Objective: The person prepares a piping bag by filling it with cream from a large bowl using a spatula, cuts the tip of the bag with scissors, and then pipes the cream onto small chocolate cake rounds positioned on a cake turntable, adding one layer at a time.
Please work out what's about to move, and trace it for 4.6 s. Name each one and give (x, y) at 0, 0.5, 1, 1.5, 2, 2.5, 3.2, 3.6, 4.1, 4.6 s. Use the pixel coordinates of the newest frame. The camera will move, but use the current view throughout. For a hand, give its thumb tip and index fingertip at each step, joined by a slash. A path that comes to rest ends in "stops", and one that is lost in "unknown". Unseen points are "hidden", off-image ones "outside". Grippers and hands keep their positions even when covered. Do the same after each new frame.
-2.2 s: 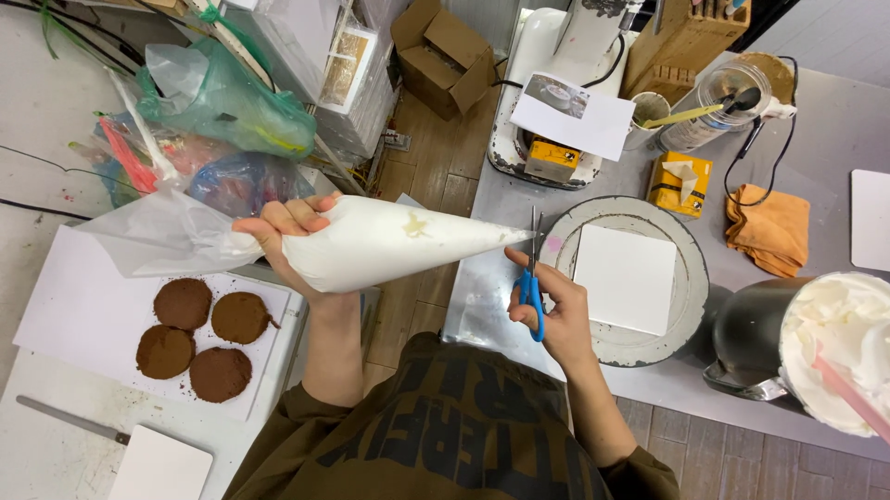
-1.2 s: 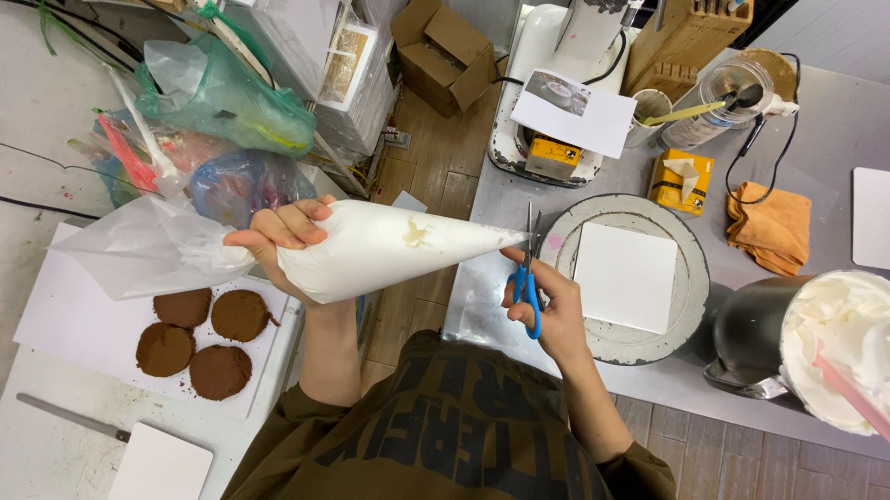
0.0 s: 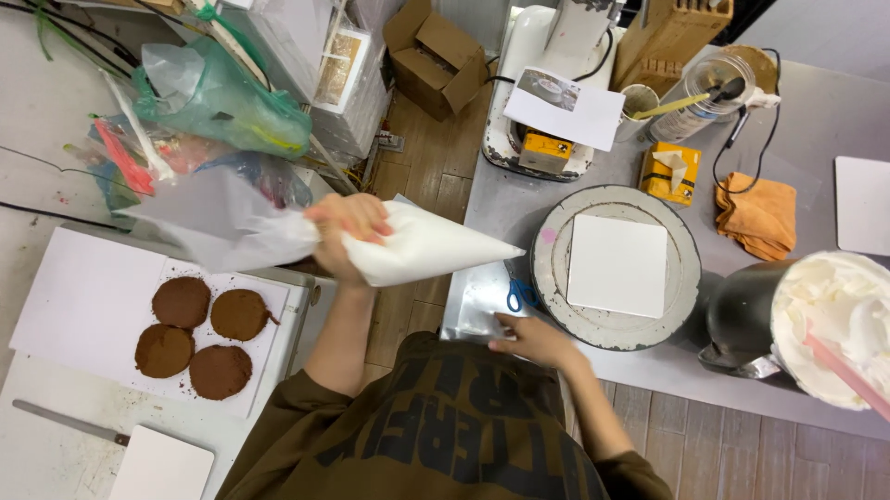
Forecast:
white cream-filled piping bag: (403, 244) (632, 271) (711, 257) (681, 217) (672, 212) (692, 211) (714, 229) (696, 220) (702, 233) (491, 322)
chipped white cake turntable: (615, 267) (615, 267) (615, 267) (615, 267) (615, 267) (615, 267) (619, 194) (614, 197) (512, 220) (512, 220)
white square cake board: (617, 265) (617, 265) (617, 265) (617, 265) (617, 265) (617, 265) (621, 193) (617, 195) (513, 225) (513, 225)
left hand: (315, 212)/(351, 232) (627, 257)/(674, 246) (584, 224)/(603, 169) (504, 233)/(502, 216) (510, 235)/(507, 215) (529, 247)/(523, 206) (549, 251)/(561, 190) (551, 248)/(560, 185) (623, 292)/(625, 229) (487, 347)/(485, 285)
right hand: (490, 346)/(497, 314) (534, 272)/(553, 189) (793, 249)/(738, 256) (742, 200)/(701, 220) (730, 188)/(699, 215) (769, 212)/(725, 220) (804, 231)/(747, 232) (771, 209)/(729, 223) (782, 254)/(751, 212) (556, 347)/(520, 257)

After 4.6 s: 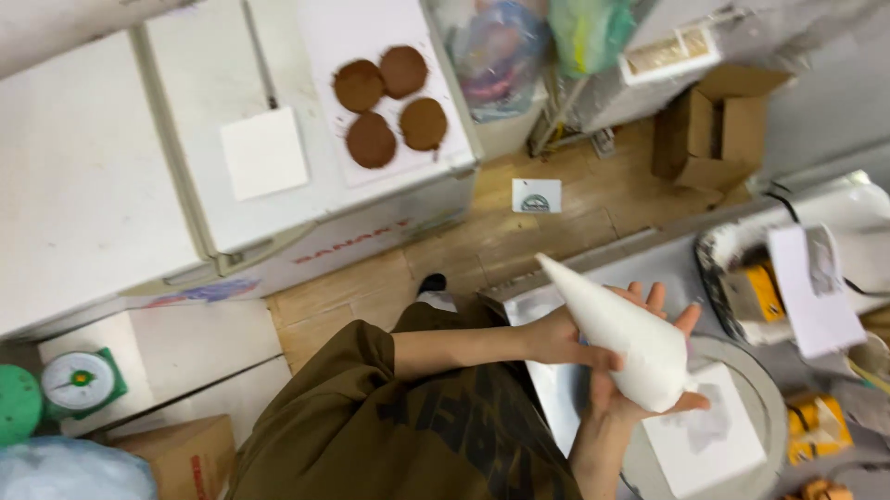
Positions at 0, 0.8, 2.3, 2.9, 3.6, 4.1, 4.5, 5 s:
white cream-filled piping bag: (629, 344) (626, 377) (740, 496) (757, 349) (727, 309) (703, 342) (726, 326) (880, 337)
chocolate cake round: (359, 86) (385, 135) (751, 269) (792, 257) stops
left hand: (619, 364)/(643, 308) (404, 176)/(382, 127) (603, 324)/(656, 270) (612, 313)/(647, 253) (546, 262)/(554, 228) (558, 264)/(565, 233) stops
right hand: (707, 412)/(694, 307) (674, 453)/(664, 370) outside (826, 376)/(777, 364) (797, 314)/(756, 321) (760, 340)/(729, 354) (799, 330)/(768, 335) outside

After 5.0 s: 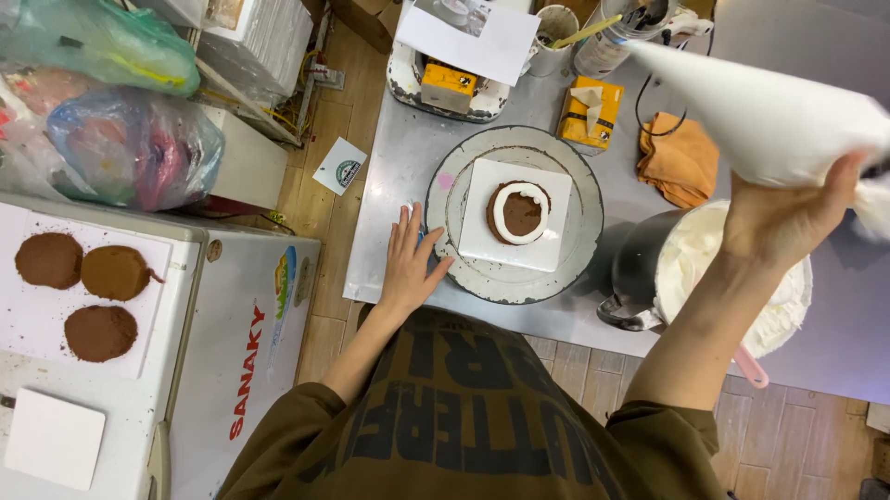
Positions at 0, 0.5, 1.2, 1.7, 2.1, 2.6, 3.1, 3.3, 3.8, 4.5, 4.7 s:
white cream-filled piping bag: (765, 118) (611, 204) (581, 213) (594, 205) (624, 202) (674, 260) (608, 222) (603, 217) (618, 211) (619, 227) (701, 203)
left hand: (452, 259)/(440, 229) (453, 262)/(445, 231) (457, 257)/(448, 228) (459, 259)/(451, 230) (457, 261)/(450, 232) (460, 260)/(455, 231) (463, 259)/(458, 230) stops
right hand: (886, 178)/(842, 136) (686, 181)/(659, 198) (623, 193)/(613, 212) (651, 193)/(634, 185) (723, 203)/(693, 171) (786, 259)/(774, 201) (650, 208)/(630, 221) (648, 201)/(628, 221) (674, 201)/(644, 211) (673, 215)/(661, 216) (765, 214)/(774, 209)

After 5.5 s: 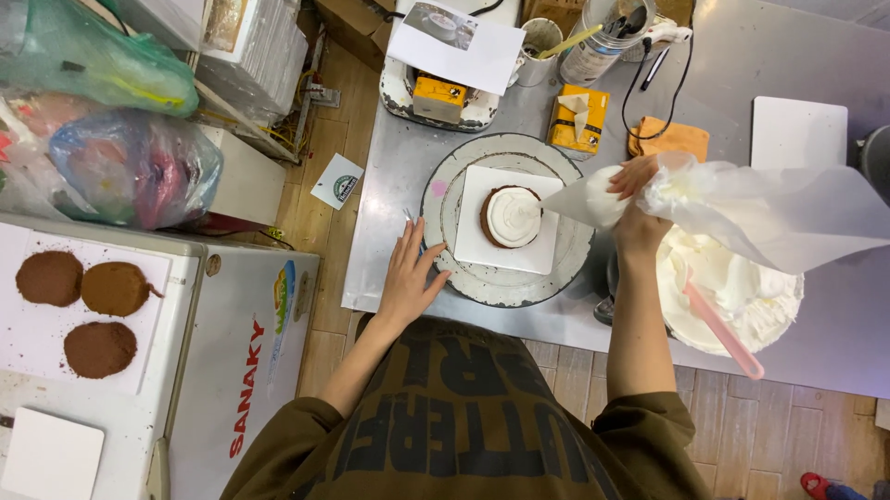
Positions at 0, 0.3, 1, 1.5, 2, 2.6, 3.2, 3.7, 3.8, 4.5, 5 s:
white cream-filled piping bag: (601, 197) (572, 189) (684, 194) (639, 265) (647, 296) (652, 301) (529, 339) (654, 267) (659, 274) (672, 338) (656, 346)
chocolate cake round: (100, 349) (100, 349) (100, 349) (100, 349) (100, 349) (192, 306) (141, 318) (161, 327) (206, 313) (472, 218) (476, 225)
left hand: (449, 272)/(443, 244) (453, 268)/(447, 241) (455, 263)/(449, 236) (450, 279)/(443, 253) (291, 269)/(259, 256) (311, 279)/(259, 244) (212, 284)/(173, 273) (185, 306)/(148, 288) (224, 294)/(196, 270) (484, 197)/(481, 185) (486, 220)/(488, 179)
right hand: (648, 170)/(631, 190) (617, 166)/(603, 174) (780, 211)/(781, 193) (710, 268)/(691, 264) (736, 334)/(721, 298) (735, 326)/(725, 301) (541, 350)/(582, 360) (722, 325)/(702, 265) (727, 336)/(706, 272) (721, 398)/(737, 350) (705, 402)/(719, 357)

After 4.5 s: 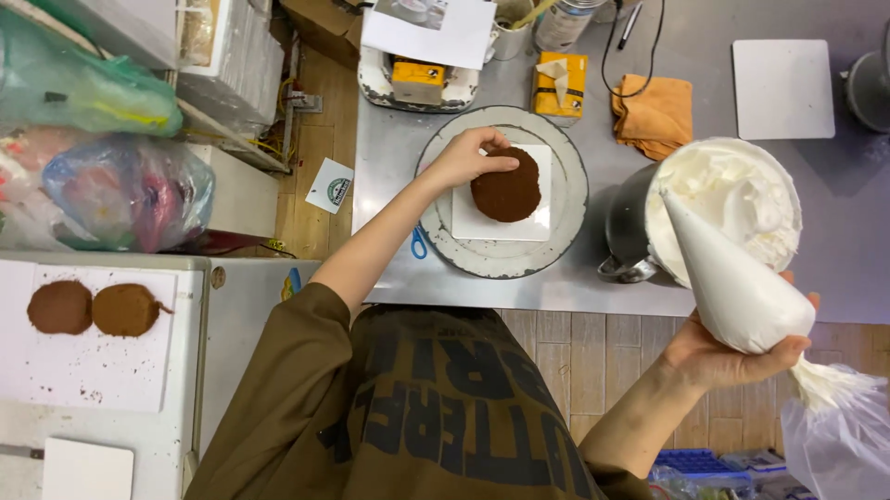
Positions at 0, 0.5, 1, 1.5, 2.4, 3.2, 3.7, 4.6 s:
white cream-filled piping bag: (737, 289) (719, 298) (714, 314) (571, 337) (596, 330) (601, 306) (270, 222) (228, 263)
chocolate cake round: (505, 185) (507, 195) (524, 227) (447, 226) stops
chipped white cake turntable: (502, 193) (502, 193) (502, 193) (502, 193) (478, 235) (446, 237) stops
large metal bowl of cream: (709, 215) (709, 215) (709, 215) (709, 215) (690, 275) (720, 213) stops
yellow tissue pack: (559, 86) (559, 86) (559, 86) (559, 86) (559, 86) (559, 86) (559, 86) (493, 135)
left hand: (514, 164)/(508, 153) (517, 189)/(516, 145) (531, 276)/(544, 217) (431, 259)/(409, 213) (425, 250)/(388, 217) (459, 286)/(455, 233) (204, 241)/(250, 193) (172, 289)/(204, 249)
right hand: (804, 344)/(811, 294) (786, 350)/(791, 304) (776, 377)/(781, 309) (605, 364)/(614, 324) (638, 348)/(627, 316) (688, 297)/(662, 251) (513, 166)/(510, 135) (506, 134)/(508, 98)

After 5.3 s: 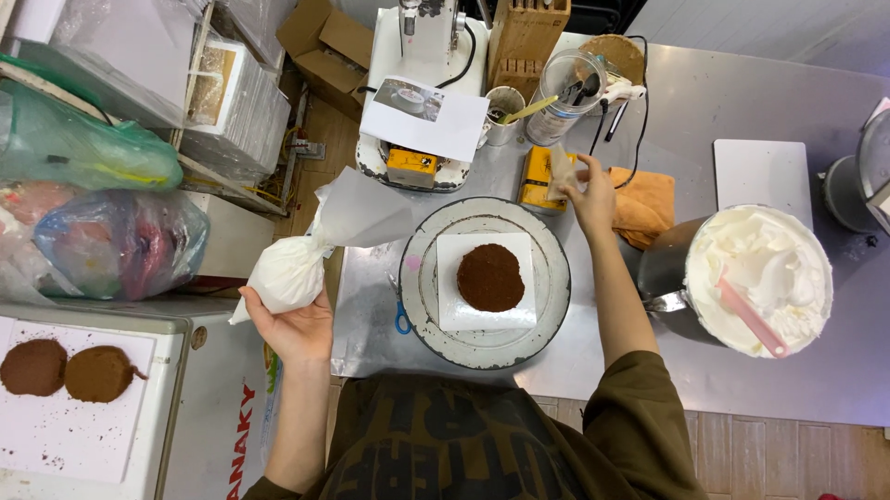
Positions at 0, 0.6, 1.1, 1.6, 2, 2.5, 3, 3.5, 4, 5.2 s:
white cream-filled piping bag: (289, 272) (303, 269) (309, 266) (306, 262) (308, 266) (332, 259) (556, 301) (614, 337) (642, 369) (632, 317)
chipped white cake turntable: (485, 282) (485, 282) (485, 282) (485, 282) (485, 282) (485, 282) (485, 282) (485, 282) (572, 272) (540, 245)
yellow tissue pack: (548, 179) (558, 190) (559, 186) (552, 181) (551, 185) (566, 178) (594, 191) stops
left hand: (240, 291)/(270, 256) (254, 284)/(285, 253) (260, 280)/(292, 250) (258, 277)/(289, 248) (259, 281)/(290, 251) (285, 272)/(315, 242) (527, 314)/(528, 254) (509, 352)/(514, 324) (479, 279)/(475, 273) (456, 263)/(457, 266)
right hand: (559, 187)/(580, 156) (566, 195)/(566, 189) (566, 192)/(562, 172) (555, 186)/(558, 178) (556, 197)/(567, 173) (556, 194)/(574, 160) (642, 372)/(621, 232) (718, 338)/(683, 352) (721, 402)/(687, 396) (711, 335)/(672, 342)

